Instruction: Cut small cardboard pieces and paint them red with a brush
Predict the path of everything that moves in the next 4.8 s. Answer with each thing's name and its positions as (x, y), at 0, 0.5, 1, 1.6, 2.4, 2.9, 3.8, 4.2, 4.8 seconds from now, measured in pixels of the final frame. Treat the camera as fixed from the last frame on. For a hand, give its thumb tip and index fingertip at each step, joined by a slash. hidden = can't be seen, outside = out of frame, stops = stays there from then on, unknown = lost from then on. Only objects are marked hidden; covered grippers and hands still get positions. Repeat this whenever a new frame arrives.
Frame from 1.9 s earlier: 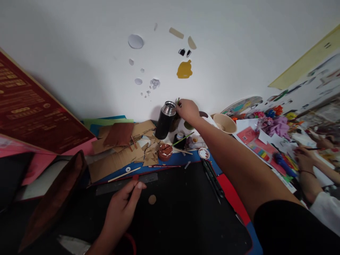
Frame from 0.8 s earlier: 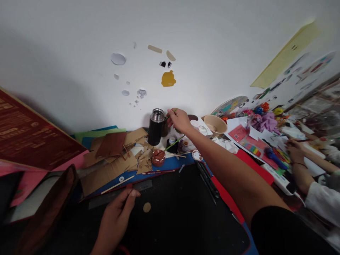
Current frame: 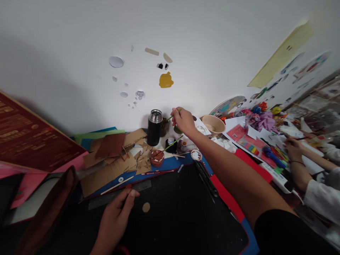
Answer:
green paintbrush: (171, 118) (171, 118) (172, 120) (170, 123) (169, 123) (168, 123) (171, 124) (174, 124) (166, 182)
left hand: (136, 191)/(137, 196) (137, 191)/(137, 196) (136, 191)/(137, 196) (137, 192)/(137, 196) (137, 191)/(138, 197) (138, 191)/(138, 197) (138, 191)/(138, 195) (138, 191)/(139, 196) (155, 192)/(161, 190)
right hand: (172, 108)/(171, 116) (173, 109)/(172, 117) (177, 112)/(174, 118) (171, 124)/(170, 128) (170, 125)/(169, 129) (169, 125)/(168, 129) (172, 125)/(170, 130) (176, 128)/(171, 127) (169, 201)/(156, 196)

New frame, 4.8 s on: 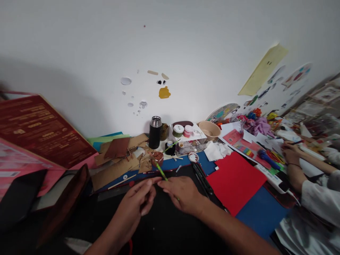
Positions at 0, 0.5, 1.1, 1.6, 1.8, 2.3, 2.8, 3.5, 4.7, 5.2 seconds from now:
green paintbrush: (163, 174) (133, 179) (131, 183) (134, 185) (136, 186) (135, 185) (133, 187) (162, 175) (164, 178) (163, 177)
small jar of red paint: (188, 134) (188, 134) (188, 134) (187, 133) (187, 133) (175, 167) (161, 190) stops
white jar lid with red paint inside: (189, 128) (189, 128) (189, 128) (187, 128) (188, 128) (178, 162) (161, 182) stops
left hand: (153, 179)/(159, 182) (136, 172)/(136, 176) (140, 186)/(137, 193) (140, 188)/(139, 195) (142, 189)/(141, 195) (141, 188)/(140, 198) (138, 187)/(140, 189) (163, 190)/(166, 177) (162, 192)/(161, 180) (164, 190)/(161, 180)
right hand: (165, 190)/(154, 185) (169, 177)/(162, 166) (190, 133)/(194, 124) (186, 134)/(188, 125) (186, 133)/(189, 125) (178, 171)/(178, 155) (161, 195)/(163, 169) (159, 195)/(160, 178) stops

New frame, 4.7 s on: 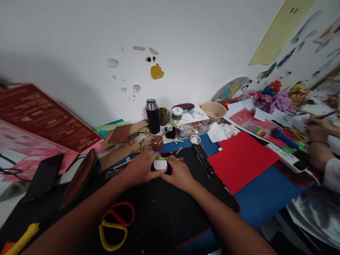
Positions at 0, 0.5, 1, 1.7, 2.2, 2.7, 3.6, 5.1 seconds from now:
green paintbrush: (163, 159) (163, 158) (161, 155) (161, 158) (151, 154) (150, 156) (148, 159) (154, 173)
white jar lid with red paint inside: (160, 164) (159, 164) (160, 164) (159, 164) (156, 155) (144, 154) (157, 160) (176, 160)
left hand: (161, 171)/(160, 160) (163, 170)/(160, 161) (163, 167)/(157, 162) (162, 170)/(160, 161) (159, 153)/(153, 157) (142, 143)/(139, 162) (151, 152)/(150, 174) (151, 162)/(156, 163)
right hand: (161, 173)/(160, 162) (160, 173)/(160, 161) (161, 172)/(159, 162) (160, 173)/(161, 162) (158, 174)/(161, 161) (165, 166)/(166, 152) (153, 170)/(158, 153) (158, 174)/(151, 160)

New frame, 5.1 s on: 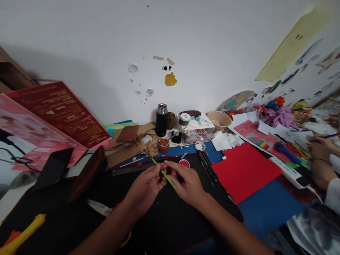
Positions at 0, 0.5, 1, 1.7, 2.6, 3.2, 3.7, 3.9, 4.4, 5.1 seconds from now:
green paintbrush: (165, 174) (174, 172) (201, 160) (208, 165) (189, 166) (162, 179) (156, 182) (158, 180) (154, 183) (158, 181)
white jar lid with red paint inside: (184, 164) (184, 164) (184, 164) (185, 165) (161, 164) (138, 180) (133, 179) (135, 179) stops
left hand: (162, 164)/(166, 165) (168, 171)/(171, 174) (168, 186)/(170, 177) (182, 176)/(184, 165) (164, 172)/(163, 157) (142, 188)/(140, 172) (138, 187)/(136, 171) (139, 188)/(138, 172) stops
right hand: (168, 176)/(163, 162) (170, 173)/(162, 168) (207, 151)/(200, 163) (203, 159)/(198, 168) (193, 160)/(184, 171) (162, 173)/(157, 183) (154, 178)/(153, 189) (155, 178)/(154, 188) (153, 183)/(150, 193) (157, 178)/(153, 189)

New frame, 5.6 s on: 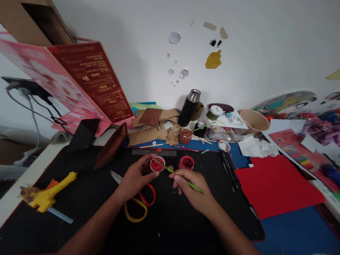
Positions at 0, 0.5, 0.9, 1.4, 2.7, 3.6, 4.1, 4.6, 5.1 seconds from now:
green paintbrush: (177, 176) (179, 176) (182, 175) (181, 174) (247, 172) (233, 165) (200, 154) (190, 165) (196, 166)
white jar lid with red paint inside: (157, 164) (157, 164) (157, 164) (158, 164) hidden hidden (206, 164) stops
white tissue: (262, 147) (262, 147) (262, 147) (262, 147) (262, 147) (262, 147) (262, 147) (262, 147) (275, 146)
right hand: (177, 175)/(170, 178) (177, 176)/(171, 180) (181, 172)/(173, 181) (178, 173)/(170, 177) (270, 176)/(257, 180) (242, 159)/(224, 159) (248, 154)/(240, 151) (276, 155)/(277, 148) (282, 148)/(280, 152)

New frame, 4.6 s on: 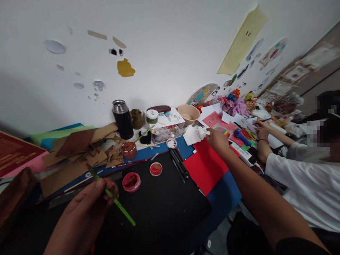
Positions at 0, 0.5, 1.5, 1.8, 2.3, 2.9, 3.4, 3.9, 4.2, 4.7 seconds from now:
green paintbrush: (110, 194) (117, 191) (126, 208) (126, 221) (123, 211) (127, 198) (117, 212) (121, 203) (124, 203) (121, 208)
white tissue: (202, 132) (206, 129) (115, 160) (107, 178) (97, 180) (109, 172) (82, 209) (88, 199) (95, 194) (91, 195)
left hand: (109, 179)/(108, 190) (120, 177)/(120, 191) (128, 186)/(135, 199) (126, 192)/(134, 204) (116, 194)/(125, 196) (3, 226)/(36, 216) (76, 207)/(83, 200) (77, 190)/(89, 194) (87, 189)/(88, 197) (81, 183)/(87, 200)
right hand: (207, 135)/(207, 130) (209, 129)/(210, 132) (122, 162)/(129, 166) (111, 191)/(108, 191) (125, 205)/(124, 201) (123, 208)/(124, 214) (117, 224)/(119, 231) (129, 204)/(131, 222) (130, 203)/(129, 219) (128, 208)/(128, 233)

